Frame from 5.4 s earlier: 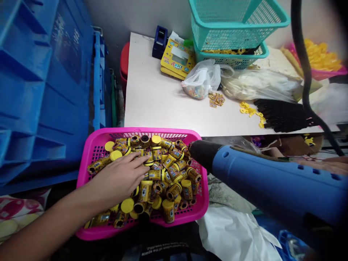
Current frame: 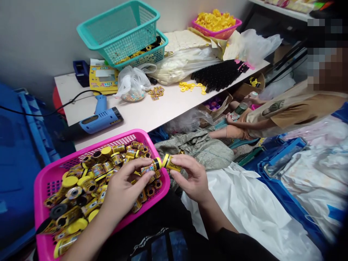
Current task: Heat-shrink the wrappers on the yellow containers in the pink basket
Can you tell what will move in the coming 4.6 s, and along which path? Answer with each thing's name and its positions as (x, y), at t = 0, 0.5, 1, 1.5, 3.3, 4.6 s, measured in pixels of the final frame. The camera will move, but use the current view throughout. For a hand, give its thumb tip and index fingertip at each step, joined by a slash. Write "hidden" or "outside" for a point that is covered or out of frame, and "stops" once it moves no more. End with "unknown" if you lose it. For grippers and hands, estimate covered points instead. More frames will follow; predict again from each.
small yellow container: (172, 163) (150, 168) (138, 167) (135, 168) hidden hidden
small yellow container: (151, 167) (137, 172) hidden hidden hidden hidden
grey-green woven sack: (202, 151) (202, 151) (202, 151) (202, 151) (204, 159) (168, 164)
left hand: (152, 172)/(150, 165) (145, 170)/(151, 164) (130, 171)/(142, 163) (128, 169)/(142, 163) (102, 209)/(116, 195) (110, 206)/(114, 188)
right hand: (172, 172)/(172, 163) (155, 177)/(154, 169) (140, 181)/(141, 162) (142, 168)/(141, 164) (193, 174)/(195, 174) (126, 195)/(121, 179)

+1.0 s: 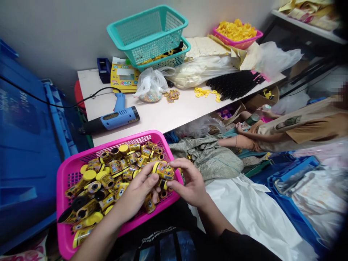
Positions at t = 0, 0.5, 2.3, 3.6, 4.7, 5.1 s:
small yellow container: hidden hidden hidden hidden (183, 173) (170, 175)
grey-green woven sack: (213, 157) (213, 157) (213, 166) (198, 172) stops
left hand: (158, 173)/(163, 165) (156, 171)/(162, 165) (127, 207)/(137, 194) (137, 206)/(137, 187) (138, 190)/(142, 181) (144, 191)/(147, 175)
right hand: (167, 184)/(170, 166) (169, 172)/(167, 168) (201, 181)/(203, 180) (149, 196)/(148, 180) (178, 173)/(177, 167) (167, 183)/(170, 169)

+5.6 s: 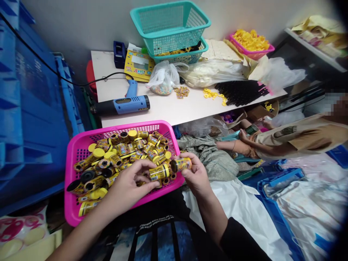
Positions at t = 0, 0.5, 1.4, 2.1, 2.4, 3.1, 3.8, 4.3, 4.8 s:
small yellow container: (181, 165) (214, 157) hidden hidden hidden hidden hidden hidden hidden
small yellow container: (159, 173) (205, 165) hidden hidden hidden hidden hidden hidden hidden
small yellow container: hidden hidden (152, 155) (158, 157) (176, 150) hidden hidden hidden hidden
small yellow container: hidden hidden (126, 165) (141, 170) (166, 161) hidden hidden hidden hidden
small yellow container: hidden hidden hidden hidden hidden hidden (156, 161) (191, 156) hidden
left hand: (157, 183)/(152, 170) (167, 166)/(167, 156) (129, 170)/(129, 162) (141, 177)/(136, 165) (174, 165)/(171, 154) (137, 179)/(134, 168) (141, 179)/(137, 170) (155, 176)/(158, 167) (148, 179)/(152, 174)
right hand: (182, 172)/(182, 158) (207, 157)/(207, 152) (151, 159)/(152, 149) (161, 161)/(156, 153) (181, 152)/(177, 149) (161, 162)/(161, 156) (153, 173)/(155, 159) (192, 156)/(195, 154) unknown

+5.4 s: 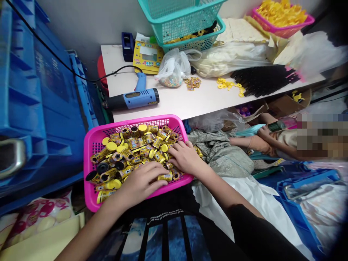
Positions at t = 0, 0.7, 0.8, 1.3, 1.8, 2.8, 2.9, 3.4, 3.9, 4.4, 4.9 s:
small yellow container: (165, 175) (145, 167) (145, 167) hidden hidden hidden hidden hidden hidden hidden hidden
small yellow container: hidden hidden hidden hidden hidden (180, 144) (184, 143) (218, 151) (202, 155) hidden hidden
small yellow container: hidden hidden hidden hidden hidden (116, 149) (118, 149) (144, 152) (153, 155) (144, 160) hidden
small yellow container: hidden hidden hidden hidden hidden (132, 151) (136, 154) (158, 161) (166, 164) hidden hidden
left hand: (164, 179)/(167, 175) (148, 175)/(145, 162) (151, 174)/(147, 157) (150, 159)/(152, 153) (145, 155)/(146, 148) (134, 150)/(132, 141) (135, 149)/(136, 143) (158, 158)/(161, 149) (165, 162)/(171, 150) (155, 162)/(152, 154) (124, 153)/(140, 144)
right hand: (169, 159)/(169, 153) (156, 174)/(159, 156) (155, 174)/(158, 158) (206, 150)/(210, 146) (166, 148)/(166, 142) (167, 151)/(167, 139) (170, 149)/(170, 140) (205, 150)/(205, 145) (199, 156)/(203, 153) (197, 146)/(199, 141) (155, 140)/(159, 132)

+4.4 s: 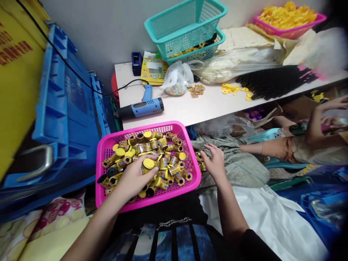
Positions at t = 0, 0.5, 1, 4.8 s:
left hand: (157, 167)/(156, 159) (130, 158)/(145, 150) (143, 160)/(140, 148) unknown
right hand: (202, 153)/(204, 147) (160, 146)/(163, 139) (165, 156)/(167, 143) (186, 173)/(192, 167)

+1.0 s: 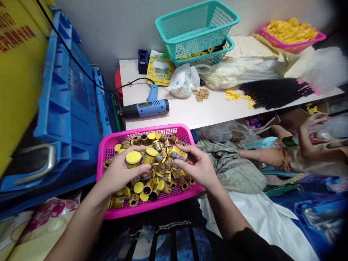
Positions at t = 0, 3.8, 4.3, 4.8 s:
right hand: (174, 161)/(175, 147) (190, 178)/(196, 172) (214, 166)/(214, 160) (182, 162)/(185, 157)

